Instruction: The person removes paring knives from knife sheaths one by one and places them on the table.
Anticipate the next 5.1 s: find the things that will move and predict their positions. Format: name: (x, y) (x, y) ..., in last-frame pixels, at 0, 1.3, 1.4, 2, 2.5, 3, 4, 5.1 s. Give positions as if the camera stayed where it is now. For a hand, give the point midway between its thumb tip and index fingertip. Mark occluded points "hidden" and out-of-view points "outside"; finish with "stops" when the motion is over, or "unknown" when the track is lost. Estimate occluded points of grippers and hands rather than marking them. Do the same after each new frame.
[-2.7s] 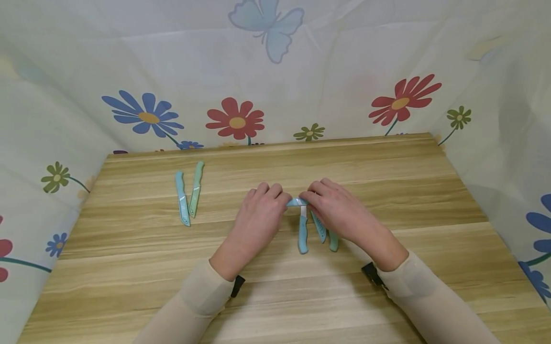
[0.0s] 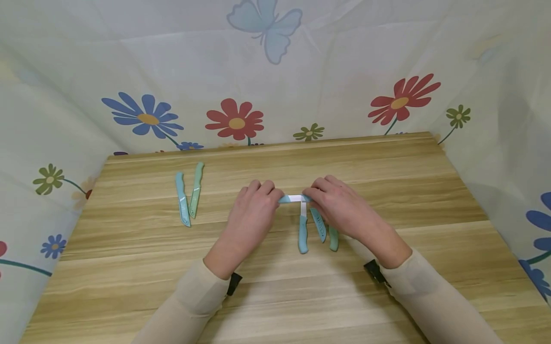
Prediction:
blue-handled paring knife: (288, 199) (286, 197) (286, 197) (286, 197) (285, 196) (284, 195) (278, 192) (273, 190)
blue knife sheath: (307, 199) (310, 196) (310, 196) (312, 196) (312, 195) (314, 194) (317, 192) (314, 196)
left hand: (274, 201) (270, 198) (269, 198) (268, 198) (267, 197) (266, 197) (260, 195) (254, 198)
right hand: (301, 200) (304, 197) (304, 197) (306, 196) (307, 196) (308, 195) (312, 192) (305, 196)

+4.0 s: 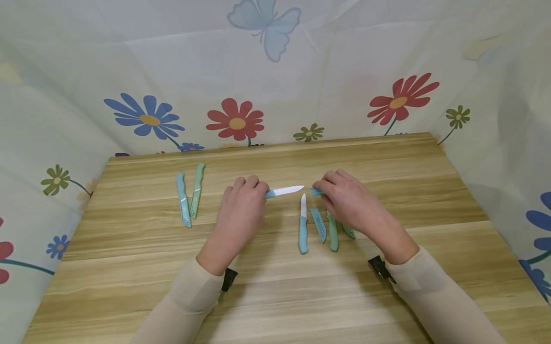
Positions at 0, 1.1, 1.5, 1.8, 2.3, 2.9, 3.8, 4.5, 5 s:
blue-handled paring knife: (278, 192) (272, 190) (271, 192) (271, 195) (270, 203) (272, 210) stops
blue knife sheath: (317, 192) (313, 195) (307, 200) (299, 203) (293, 212) (290, 230) hidden hidden (292, 230)
left hand: (260, 194) (253, 198) (255, 203) (258, 208) (261, 214) (263, 223) (266, 219) stops
right hand: (312, 192) (305, 196) (295, 198) (288, 202) (281, 206) (282, 214) (281, 213) (280, 210) (281, 208)

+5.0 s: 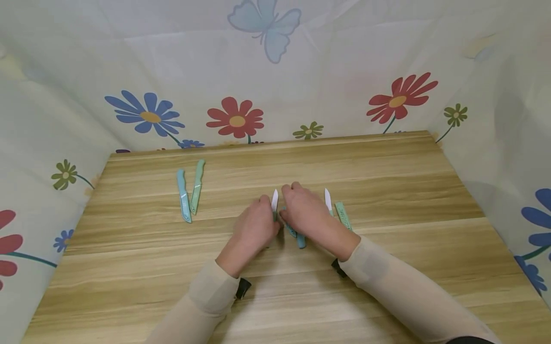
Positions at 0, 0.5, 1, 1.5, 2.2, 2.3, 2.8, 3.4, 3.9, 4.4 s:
blue-handled paring knife: (275, 207) (271, 221) stops
green-handled paring knife: (200, 172) (200, 172) (200, 172) (200, 172) (200, 172) (200, 172) (200, 172) (204, 170) (209, 177) (215, 185)
green knife sheath: (195, 199) (195, 199) (195, 199) (195, 199) (195, 199) (195, 199) (195, 199) (196, 197) (205, 198) (226, 198)
left hand: (268, 216) (269, 204) (265, 196) (247, 187) (209, 169) (205, 167) (197, 166) (196, 163) (196, 162) (199, 168)
right hand: (279, 206) (278, 199) (280, 194) (280, 194) (273, 194) (271, 194) (267, 194) (264, 193) (262, 193) (250, 197)

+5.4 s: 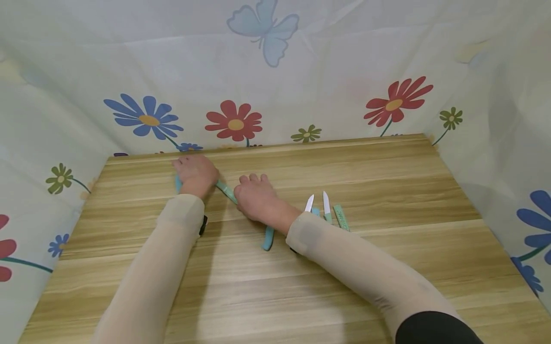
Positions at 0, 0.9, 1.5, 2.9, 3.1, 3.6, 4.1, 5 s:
green-handled paring knife: (220, 186) (222, 172) (227, 164) (252, 182) (258, 186) (269, 193) stops
green knife sheath: (231, 195) (235, 184) (248, 181) (284, 187) (290, 187) (300, 190) stops
left hand: (201, 167) (207, 162) (216, 155) (238, 178) (243, 182) (252, 190) stops
right hand: (237, 204) (243, 193) (254, 189) (289, 187) (294, 188) (305, 191) stops

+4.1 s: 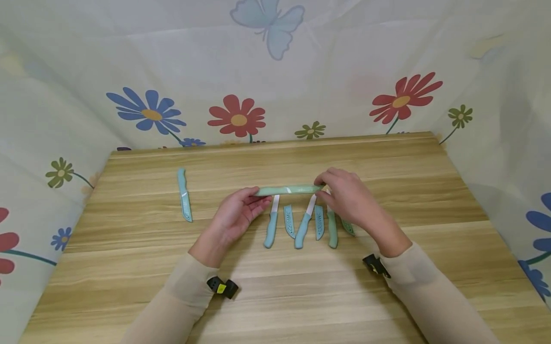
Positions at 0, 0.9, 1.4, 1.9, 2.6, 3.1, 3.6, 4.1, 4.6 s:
left hand: (256, 188) (255, 187) (254, 183) (264, 184) (274, 188) (272, 190) stops
right hand: (309, 191) (308, 191) (308, 190) (308, 189) (308, 189) (307, 189) (307, 190) (302, 188) (287, 190)

